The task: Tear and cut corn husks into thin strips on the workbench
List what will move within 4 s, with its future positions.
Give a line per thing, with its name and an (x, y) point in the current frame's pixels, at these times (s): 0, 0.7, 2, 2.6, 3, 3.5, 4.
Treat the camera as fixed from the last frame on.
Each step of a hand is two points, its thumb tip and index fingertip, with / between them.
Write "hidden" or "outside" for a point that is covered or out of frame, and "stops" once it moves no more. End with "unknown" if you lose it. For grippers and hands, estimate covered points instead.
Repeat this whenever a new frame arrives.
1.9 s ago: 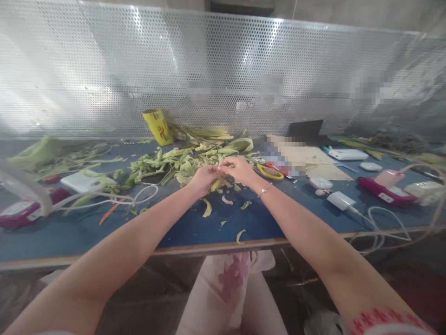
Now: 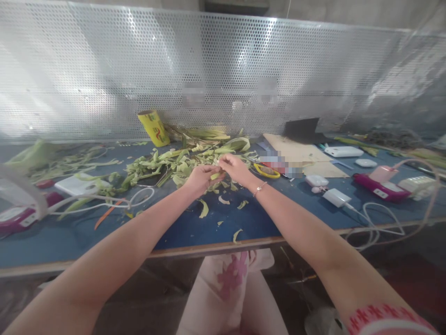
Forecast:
pale green corn husk strip: (216, 174) (215, 171) (223, 173) (223, 179) stops
left hand: (223, 171)/(220, 171) (217, 171)/(220, 169) (223, 176)/(220, 169) (218, 182)/(221, 179) (217, 183)/(220, 181) (217, 184)/(219, 187) (217, 180)/(216, 183)
right hand: (219, 162)/(220, 165) (219, 162)/(220, 165) (222, 162)/(226, 164) (220, 171)/(224, 171) (221, 173)/(224, 173) stops

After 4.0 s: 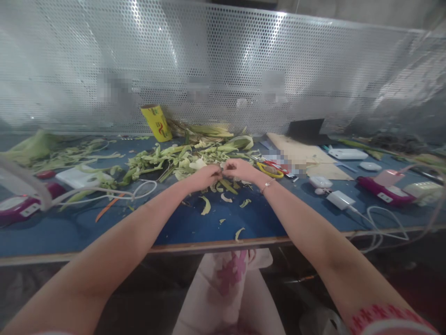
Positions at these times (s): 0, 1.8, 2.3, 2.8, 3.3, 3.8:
pale green corn husk strip: (224, 178) (224, 176) (223, 174) (222, 165) (218, 164) (219, 169)
left hand: (220, 178)/(218, 181) (221, 172)/(212, 169) (219, 174)/(215, 165) (217, 175)/(220, 176) (214, 167)/(213, 168) (218, 170)/(221, 170)
right hand: (223, 174)/(226, 174) (215, 168)/(217, 170) (216, 165)/(219, 167) (224, 157)/(227, 162) (222, 164)/(225, 162) (225, 168)/(222, 170)

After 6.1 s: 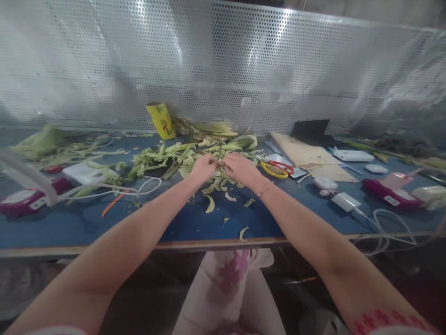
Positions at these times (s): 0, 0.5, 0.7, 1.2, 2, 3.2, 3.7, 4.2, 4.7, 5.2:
pale green corn husk strip: (220, 166) (221, 165) (221, 164) (222, 164) (220, 169) (217, 171) (214, 178) (212, 184) (214, 179) (220, 168)
left hand: (218, 163)/(216, 169) (215, 162)/(213, 166) (220, 162)/(218, 166) (222, 162)/(221, 163) (223, 166)/(224, 166) unknown

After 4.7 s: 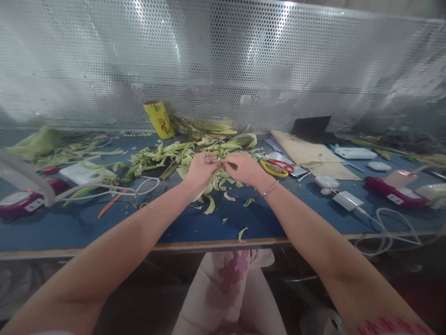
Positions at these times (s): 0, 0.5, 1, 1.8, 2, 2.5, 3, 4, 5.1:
pale green corn husk strip: (213, 179) (218, 167) (221, 162) (222, 162) (222, 162) (221, 162) (221, 161) (226, 164) (225, 170)
left hand: (223, 165)/(216, 157) (220, 166)/(213, 159) (219, 164)/(217, 160) (220, 163)/(220, 166) (220, 163)/(221, 166) (221, 163)/(221, 166) (219, 162)/(220, 165) (222, 166)/(224, 166) (222, 168)/(223, 170)

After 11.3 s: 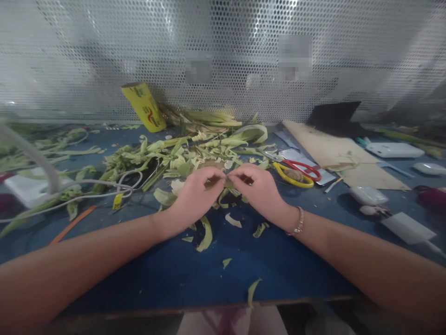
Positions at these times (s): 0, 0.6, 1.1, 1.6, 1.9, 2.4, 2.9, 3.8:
right hand: (231, 177)/(228, 182) (232, 180)/(226, 185) (230, 183)/(229, 191) (233, 181)/(231, 188) (233, 181)/(230, 187) (232, 180)/(229, 185) (231, 180)/(222, 183) (230, 180)/(225, 183)

